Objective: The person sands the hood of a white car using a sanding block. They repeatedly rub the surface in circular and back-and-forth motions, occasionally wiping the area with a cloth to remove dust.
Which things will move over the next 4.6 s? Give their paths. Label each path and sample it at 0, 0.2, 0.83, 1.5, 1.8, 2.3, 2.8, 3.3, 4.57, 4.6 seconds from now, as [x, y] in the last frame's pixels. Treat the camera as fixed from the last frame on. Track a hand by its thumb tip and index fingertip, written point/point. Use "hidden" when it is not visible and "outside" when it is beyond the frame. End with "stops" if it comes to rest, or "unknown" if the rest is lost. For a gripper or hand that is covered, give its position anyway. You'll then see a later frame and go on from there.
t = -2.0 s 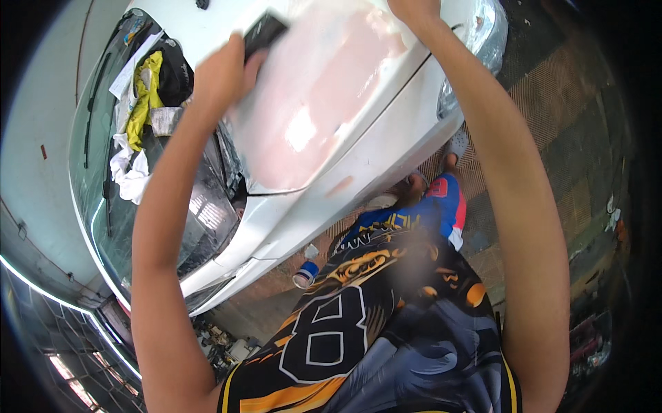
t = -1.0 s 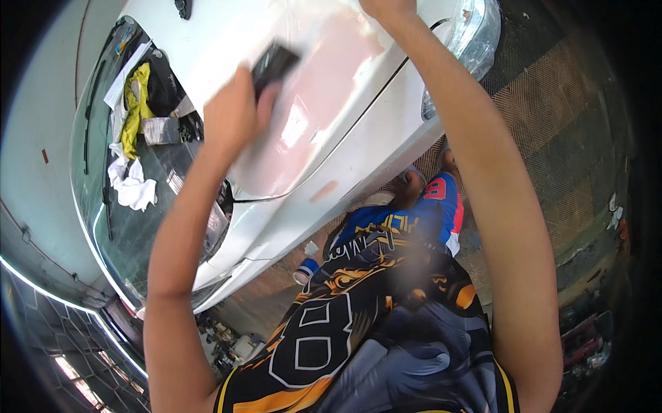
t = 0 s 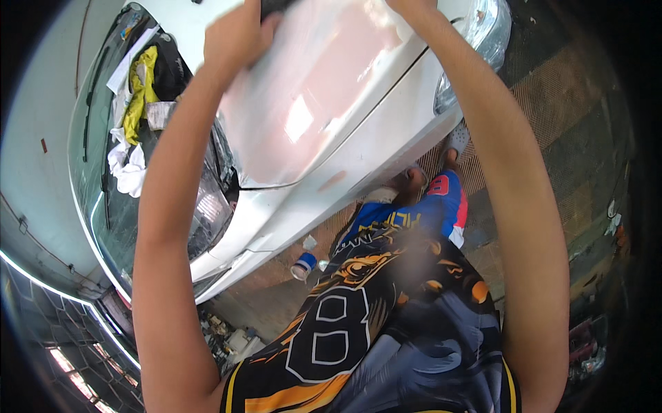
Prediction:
black sanding block: [265, 10] [241, 76] [277, 16] [281, 35] [269, 83] [251, 70] [248, 24] [265, 27] [243, 87] [245, 82]
left hand: [278, 30]/[251, 26] [260, 71]/[230, 69] [294, 25]/[262, 21] [299, 34]/[266, 32] [285, 78]/[253, 73] [271, 65]/[241, 65] [268, 30]/[236, 28] [274, 40]/[245, 38] [272, 64]/[243, 60] [269, 67]/[241, 62]

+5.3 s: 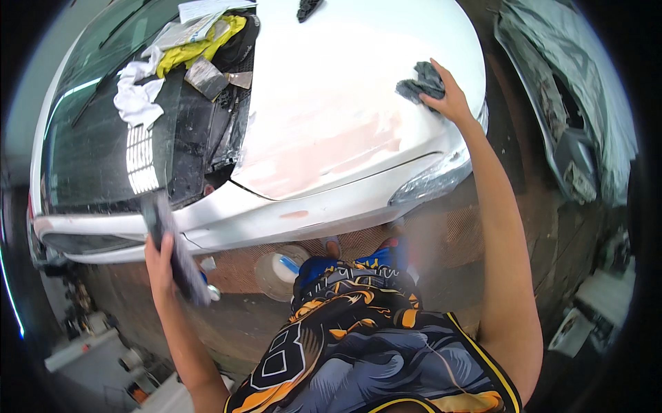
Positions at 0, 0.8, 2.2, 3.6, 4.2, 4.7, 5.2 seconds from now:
black sanding block: [174, 248] [297, 359] [324, 362] [230, 222] [328, 114] [306, 128] [324, 111]
dark grey wiping cloth: [421, 85] [252, 131] [371, 59] stops
left hand: [171, 235]/[168, 223] [283, 346]/[285, 347] [317, 348]/[315, 349] [246, 234]/[224, 215] [333, 126]/[332, 97] [315, 140]/[309, 111] [334, 122]/[324, 96]
right hand: [422, 95]/[430, 68] [253, 170]/[238, 146] [323, 139]/[322, 104] [355, 139]/[359, 114] [357, 139]/[380, 117] [375, 120]/[389, 111] [380, 122]/[400, 117]

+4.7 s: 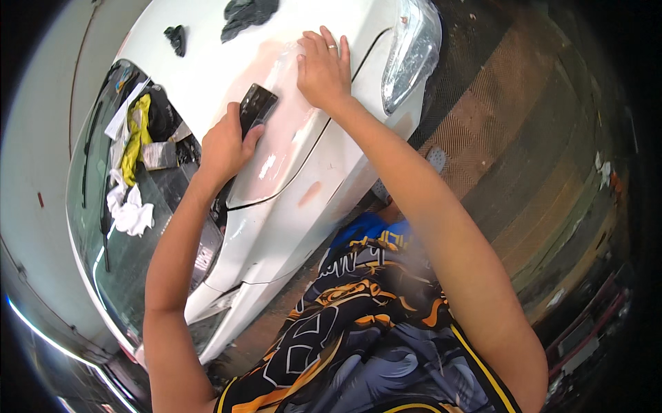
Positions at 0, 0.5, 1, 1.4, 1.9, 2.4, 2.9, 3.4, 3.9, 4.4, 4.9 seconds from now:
black sanding block: [248, 119] [250, 93] [255, 87] [268, 64] [251, 109] [247, 97] [235, 99] [244, 102] [230, 101] [224, 98] [217, 104]
left hand: [263, 120]/[239, 105] [265, 93]/[240, 83] [268, 90]/[242, 80] [277, 74]/[251, 66] [268, 104]/[243, 95] [264, 93]/[238, 84] [265, 74]/[239, 65] [261, 102]/[232, 90] [258, 77]/[227, 68] [252, 74]/[225, 64] [241, 77]/[220, 67]
right hand: [298, 58]/[302, 41] [304, 56]/[314, 35] [311, 54]/[329, 32] [310, 55]/[331, 33] [311, 56]/[332, 35] [308, 57]/[328, 35] [308, 58]/[325, 35] [313, 53]/[329, 32] [309, 50]/[324, 31] [310, 47]/[323, 26] [303, 50]/[316, 27]

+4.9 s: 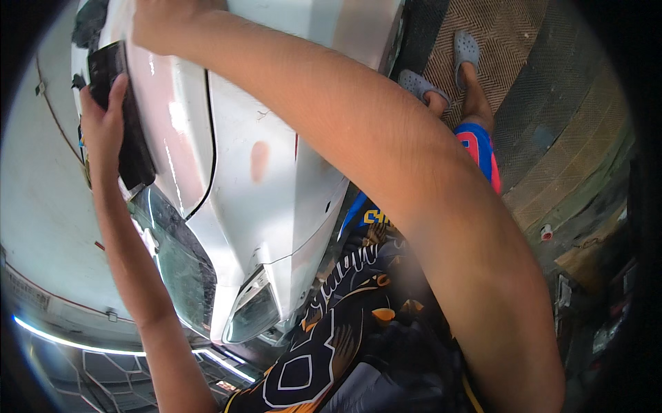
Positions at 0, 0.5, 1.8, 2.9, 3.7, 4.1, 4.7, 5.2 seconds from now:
black sanding block: [122, 114] [123, 85] [134, 17] [125, 20] [136, 23] [131, 44] [115, 59] [111, 56]
left hand: [121, 75]/[106, 80] [128, 56]/[107, 76] [140, 7]/[117, 17] outside [145, 6]/[121, 19] [140, 30]/[119, 43] [123, 40]/[105, 55] [124, 45]/[107, 63]
right hand: [141, 1]/outside outside outside outside outside outside outside outside

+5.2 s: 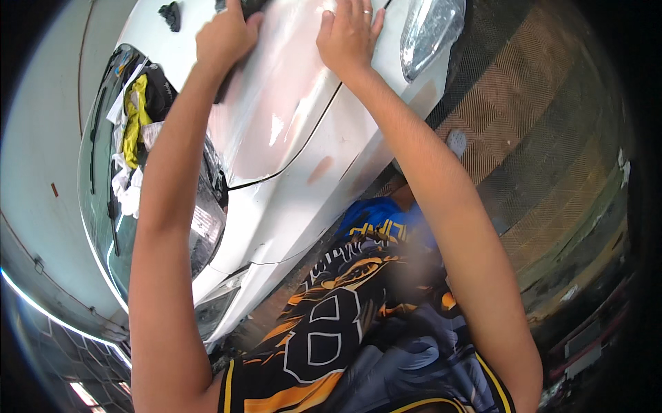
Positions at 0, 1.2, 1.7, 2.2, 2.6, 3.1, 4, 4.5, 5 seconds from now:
black sanding block: [243, 23] [239, 32] [246, 28] [238, 97] [236, 103] [235, 77] [220, 33] [228, 61] [213, 111]
left hand: [261, 24]/[233, 25] [257, 32]/[229, 32] [258, 35]/[232, 34] [255, 82]/[226, 75] [254, 94]/[225, 88] [250, 76]/[218, 73] [240, 40]/[212, 44] [240, 67]/[212, 70] [234, 90]/[207, 89]
right hand: [328, 22]/outside outside [320, 1]/outside outside outside outside [325, 4]/outside stops

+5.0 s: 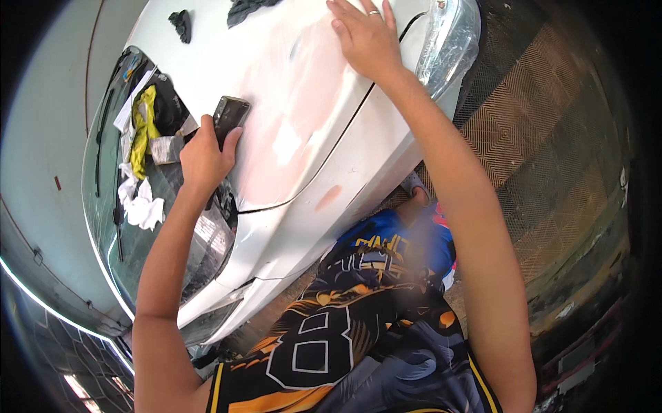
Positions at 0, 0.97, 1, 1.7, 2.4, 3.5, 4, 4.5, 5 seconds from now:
black sanding block: [222, 128] [222, 43] [223, 39] [368, 325] [482, 324] [507, 333] [509, 329] [512, 318] [433, 308]
dark grey wiping cloth: [248, 8] [248, 8] [248, 8] [248, 8] [293, 9] [229, 9] [239, 4] stops
left hand: [246, 108]/[217, 104] [240, 50]/[213, 51] [240, 38]/[214, 39] [362, 309]/[354, 312] [488, 316]/[491, 322] [499, 320]/[494, 329] [494, 309]/[488, 322] [498, 299]/[496, 309] [425, 289]/[422, 294]
right hand: [347, 18]/outside [338, 28]/[333, 6] [343, 25]/[338, 4] outside [323, 26]/[276, 13] [239, 15]/[213, 4] [311, 98]/[284, 106] [304, 112]/[261, 96] [290, 248]/[254, 238]

